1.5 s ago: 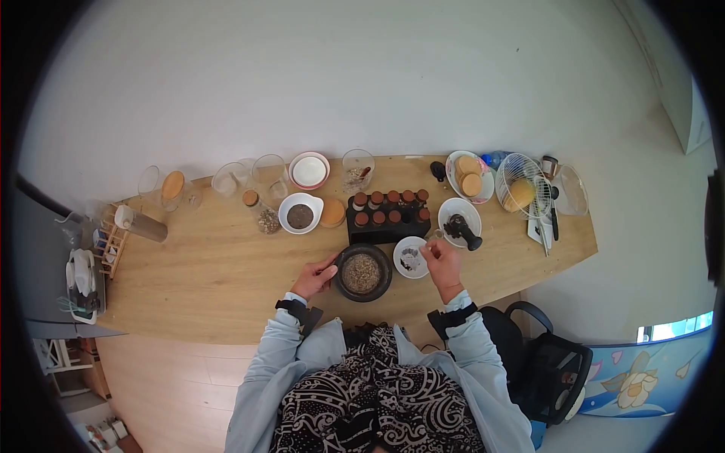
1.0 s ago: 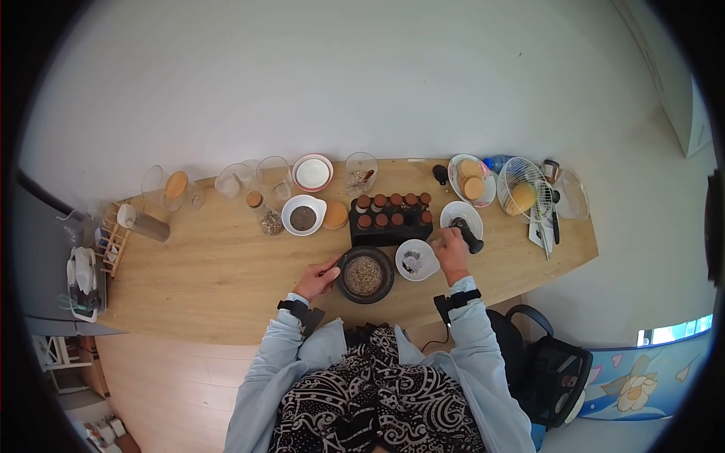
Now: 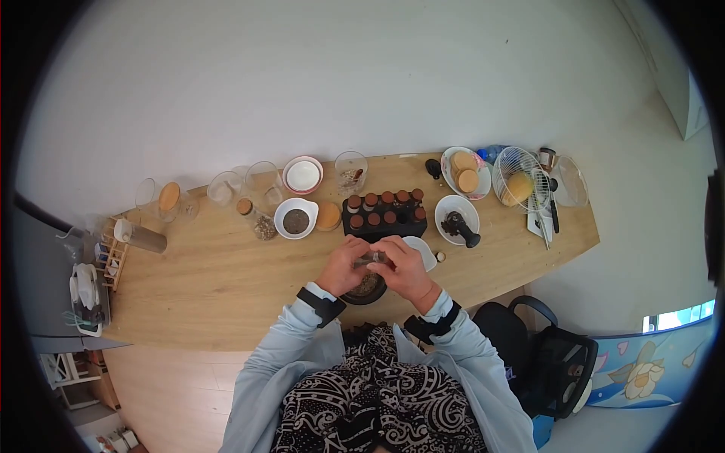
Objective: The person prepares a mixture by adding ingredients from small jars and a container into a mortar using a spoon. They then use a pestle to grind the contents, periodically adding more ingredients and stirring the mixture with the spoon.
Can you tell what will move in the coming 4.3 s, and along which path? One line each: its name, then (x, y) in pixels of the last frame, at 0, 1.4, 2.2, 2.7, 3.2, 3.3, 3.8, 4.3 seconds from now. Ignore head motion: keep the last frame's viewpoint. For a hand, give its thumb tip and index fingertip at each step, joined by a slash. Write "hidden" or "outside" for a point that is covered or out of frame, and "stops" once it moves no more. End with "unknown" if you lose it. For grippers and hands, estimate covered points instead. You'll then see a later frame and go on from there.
clear plastic funnel: hidden (390, 243) (429, 238) (429, 246) stops
small glass spice jar: (370, 258) (371, 259) (411, 247) (414, 249) hidden hidden hidden hidden
left hand: (371, 270)/(374, 249) (379, 273)/(377, 254) (416, 257)/(421, 241) (418, 261)/(421, 247) (419, 262)/(422, 248) (418, 262)/(421, 247) (394, 258)/(395, 242) (337, 268)/(335, 256)
right hand: (373, 265)/(375, 245) (400, 268)/(404, 260) (433, 258)/(435, 253) (436, 259)/(437, 255) (435, 262)/(436, 254) (434, 263)/(436, 254) (439, 275)/(448, 263) (386, 223)/(386, 208)

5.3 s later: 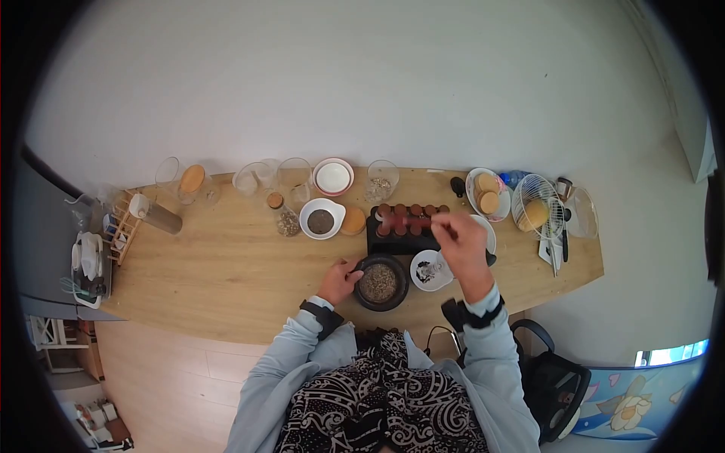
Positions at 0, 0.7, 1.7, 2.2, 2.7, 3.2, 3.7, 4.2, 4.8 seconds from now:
dark stone mortar: (379, 282) (390, 284) (388, 285) (385, 284) (388, 282) (395, 283) (400, 283) stops
red-brown wooden spoon: (415, 222) (395, 275) (397, 275) (394, 277) (394, 277) (393, 289) (396, 280) (410, 282) (409, 289)
right hand: (439, 226)/(439, 220) (405, 291)/(405, 281) (416, 301)/(409, 285) (414, 306)/(403, 287) (409, 298)/(403, 283) (411, 313)/(400, 293) (410, 307)/(406, 287) (416, 294)/(416, 289) (418, 290)/(417, 287)

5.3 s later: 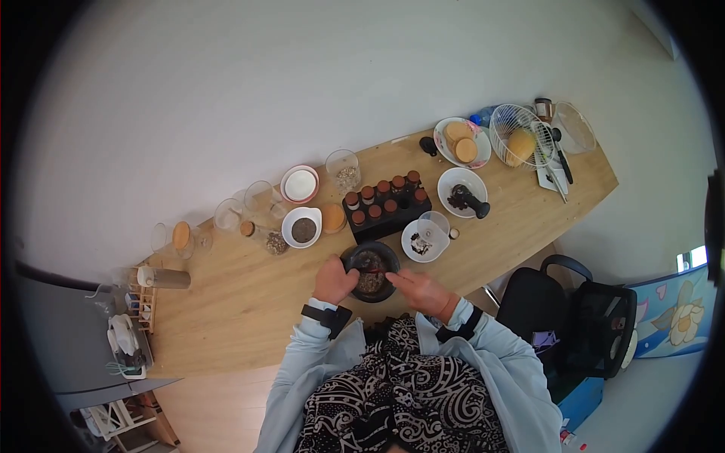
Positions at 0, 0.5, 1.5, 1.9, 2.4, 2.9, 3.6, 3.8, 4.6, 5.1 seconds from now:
dark stone mortar: (372, 272) (369, 269) (369, 269) (372, 267) (383, 263) (383, 264) (384, 265) (386, 266) stops
red-brown wooden spoon: (382, 272) (390, 279) (384, 270) (396, 270) (430, 263) (457, 233) (422, 263) (413, 269) (414, 267) (401, 274)
right hand: (406, 287)/(393, 271) (405, 290)/(398, 283) (405, 266)/(400, 265) (420, 269)/(415, 266) (459, 266)/(451, 263) (487, 246)/(483, 241) (448, 280)/(445, 268) (425, 279)/(421, 272) (432, 272)/(427, 266) (424, 273)/(418, 271)

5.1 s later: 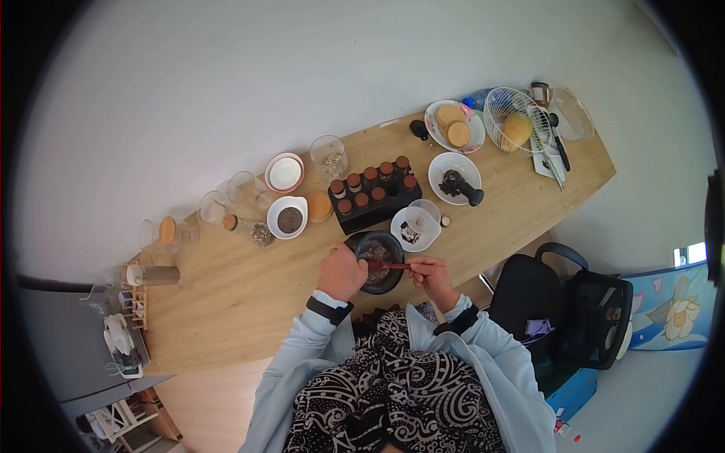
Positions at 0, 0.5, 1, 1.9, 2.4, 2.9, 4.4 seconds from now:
red-brown wooden spoon: (390, 265) (396, 264) (447, 231) (406, 253) (383, 269) (394, 266) (409, 262)
right hand: (414, 264)/(408, 262) (421, 263)/(415, 260) (479, 242)/(474, 237) (429, 274)/(423, 261) (409, 288)/(395, 270) (414, 280)/(406, 266) (439, 263)/(432, 260)

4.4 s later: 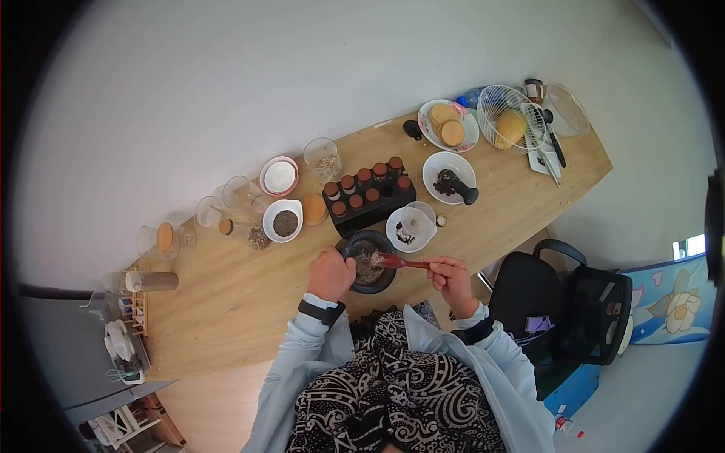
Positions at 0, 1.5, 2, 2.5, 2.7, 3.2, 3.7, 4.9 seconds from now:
red-brown wooden spoon: (404, 263) (385, 274) (387, 270) (400, 257) (389, 262) (388, 263) (426, 250) (384, 268)
left hand: (347, 259)/(334, 260) (348, 259)/(334, 259) (349, 258)/(335, 259) (355, 258)/(339, 257) (359, 254)/(341, 258) stops
right hand: (435, 263)/(427, 260) (414, 287)/(399, 275) (413, 286)/(398, 275) (418, 256)/(414, 255) (412, 259)/(407, 258) (412, 261)/(406, 259) (457, 253)/(450, 249) (408, 286)/(397, 271)

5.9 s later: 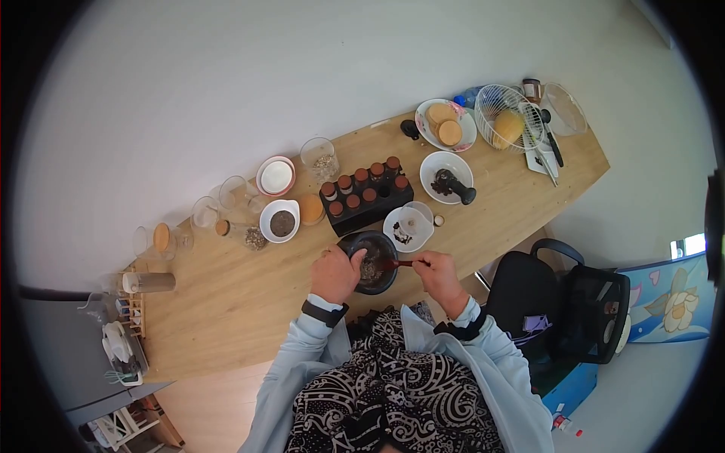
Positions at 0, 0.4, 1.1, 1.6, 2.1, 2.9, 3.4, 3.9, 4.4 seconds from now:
red-brown wooden spoon: (400, 263) (391, 266) (406, 263) (443, 228) (418, 248) (391, 260) (405, 266) (389, 267) (402, 266)
left hand: (363, 252)/(337, 259) (369, 253)/(346, 245) (362, 252)/(342, 241) stops
right hand: (415, 262)/(413, 261) (410, 264)/(406, 262) (436, 263)/(429, 261) (466, 247)/(465, 238) (443, 272)/(441, 259) (412, 284)/(399, 269) (424, 263)/(419, 263) (409, 265)/(403, 263) (428, 265)/(422, 263)

